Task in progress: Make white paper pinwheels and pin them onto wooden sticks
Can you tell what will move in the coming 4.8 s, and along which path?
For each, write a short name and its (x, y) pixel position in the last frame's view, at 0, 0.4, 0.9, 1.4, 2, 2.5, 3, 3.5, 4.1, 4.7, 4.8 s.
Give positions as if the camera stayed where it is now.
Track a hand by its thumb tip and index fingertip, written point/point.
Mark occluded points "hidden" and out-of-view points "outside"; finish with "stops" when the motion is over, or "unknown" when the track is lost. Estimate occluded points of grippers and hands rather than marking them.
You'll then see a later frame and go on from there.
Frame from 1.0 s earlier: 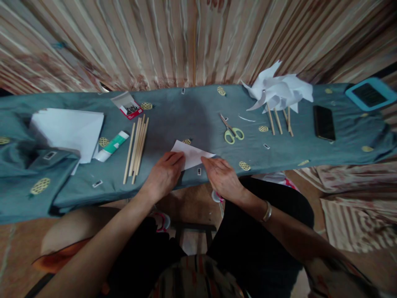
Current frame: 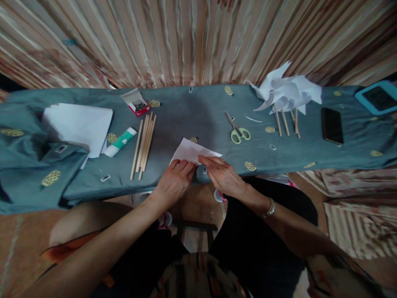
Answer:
creased white paper square: (192, 153) (191, 155) (189, 157) (189, 157) (188, 157) (188, 157) (184, 135) (196, 131) (200, 127) (194, 120) (190, 114)
left hand: (190, 174)/(194, 169) (163, 183)/(174, 174) (156, 191)/(168, 178) (153, 194)/(169, 179) (153, 195)/(165, 179) (155, 194)/(165, 178) (145, 168)/(150, 157) (182, 140)/(185, 147) (178, 132)/(181, 134) (180, 125)/(178, 134) (174, 121)/(172, 131)
right hand: (209, 169)/(197, 158) (209, 169)/(197, 159) (219, 168)/(209, 155) (222, 153)/(221, 137) (199, 147)/(196, 130) (195, 149)/(193, 132) (205, 138)/(207, 118) (221, 138)/(214, 124) (210, 125)/(211, 121) (202, 130)/(208, 120) (211, 126)/(214, 116)

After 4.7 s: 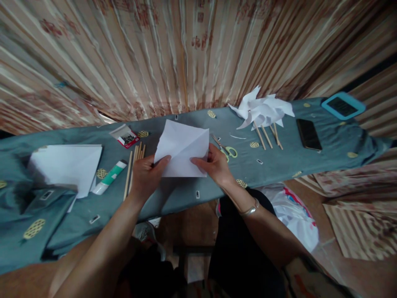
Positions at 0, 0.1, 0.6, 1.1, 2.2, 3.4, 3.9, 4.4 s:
creased white paper square: (182, 150) (177, 145) (160, 136) (149, 129) (163, 132) (162, 137) (160, 138) (159, 138)
green-handled scissors: (225, 149) (225, 149) (222, 149) (211, 157) (199, 173) (196, 175) stops
left hand: (169, 158)/(168, 165) (163, 154)/(162, 162) (145, 148)/(144, 148) (135, 143)/(135, 148) (145, 143)/(142, 147) (142, 146)/(141, 149) stops
right hand: (191, 159)/(196, 147) (199, 154)/(201, 142) (224, 157)/(225, 149) (214, 161)/(212, 156) (200, 184)/(187, 176) (196, 189)/(185, 180) (192, 190)/(184, 182) (191, 190)/(184, 182)

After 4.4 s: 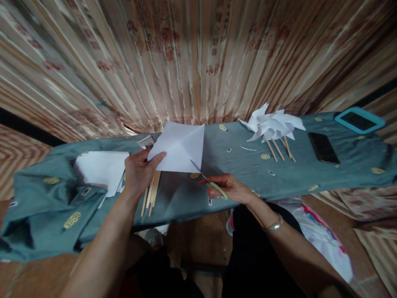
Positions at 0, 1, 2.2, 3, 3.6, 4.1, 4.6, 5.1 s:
creased white paper square: (180, 147) (183, 150) (185, 153) (188, 154) (188, 154) (189, 156) (189, 155) (185, 160)
green-handled scissors: (207, 180) (207, 179) (208, 181) (208, 181) (208, 182) (208, 181) (208, 181) (237, 159)
left hand: (165, 154)/(163, 155) (170, 157)/(167, 156) (173, 160)/(170, 161) (176, 162)/(173, 163) (176, 163)/(172, 164) (176, 163)/(173, 165) (175, 162)/(172, 163) (173, 167)/(170, 169)
right hand: (206, 193)/(199, 187) (206, 193)/(200, 183) (204, 194)/(199, 184) (204, 194)/(198, 181) (203, 193)/(197, 180) (203, 193)/(197, 180) (204, 193)/(197, 183) (229, 169)/(225, 159)

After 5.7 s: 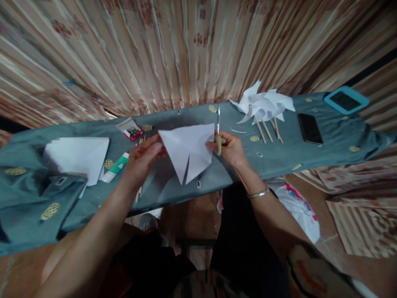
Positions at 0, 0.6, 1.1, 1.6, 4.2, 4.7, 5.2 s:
creased white paper square: (189, 149) (172, 136) (143, 126) (151, 129) hidden (156, 132) (160, 134)
green-handled scissors: (219, 135) (205, 137) (191, 170) (186, 174) (185, 171) stops
left hand: (161, 145)/(165, 136) (172, 149)/(170, 142) (154, 138)/(149, 136) (162, 140)/(156, 138) unknown
right hand: (205, 145)/(210, 137) (189, 144)/(196, 142) (185, 181)/(183, 177) (179, 186)/(179, 183) (177, 185)/(180, 179) stops

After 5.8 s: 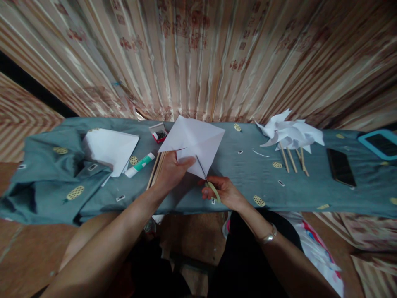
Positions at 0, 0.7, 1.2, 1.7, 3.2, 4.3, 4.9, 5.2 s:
creased white paper square: (192, 144) (194, 146) (196, 147) (195, 147) (195, 147) (210, 163) (202, 149) (192, 137)
green-handled scissors: (207, 180) (208, 180) (209, 180) (208, 180) (209, 181) (240, 158) (233, 158) (226, 170)
left hand: (195, 158)/(191, 149) (197, 161)/(193, 156) (198, 163)/(193, 159) (198, 163)/(193, 157) (197, 162)/(192, 157) (204, 169)/(202, 161) (205, 158)/(200, 150) (196, 149)/(186, 135)
right hand: (198, 194)/(200, 188) (199, 192)/(199, 188) (198, 191)/(201, 189) (198, 190)/(198, 188) (199, 192)/(199, 189) (228, 167)/(227, 160) (216, 163)/(222, 159) (224, 173)/(212, 174)

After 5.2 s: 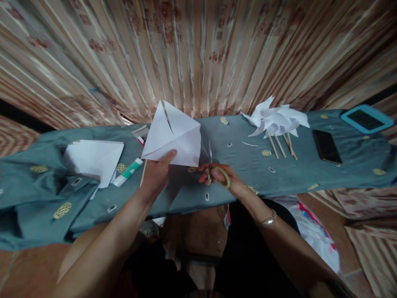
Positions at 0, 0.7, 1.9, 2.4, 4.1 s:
green-handled scissors: (213, 166) (206, 180) stops
right hand: (210, 170)/(201, 172) (201, 188)/(197, 188) (201, 190)/(196, 189) stops

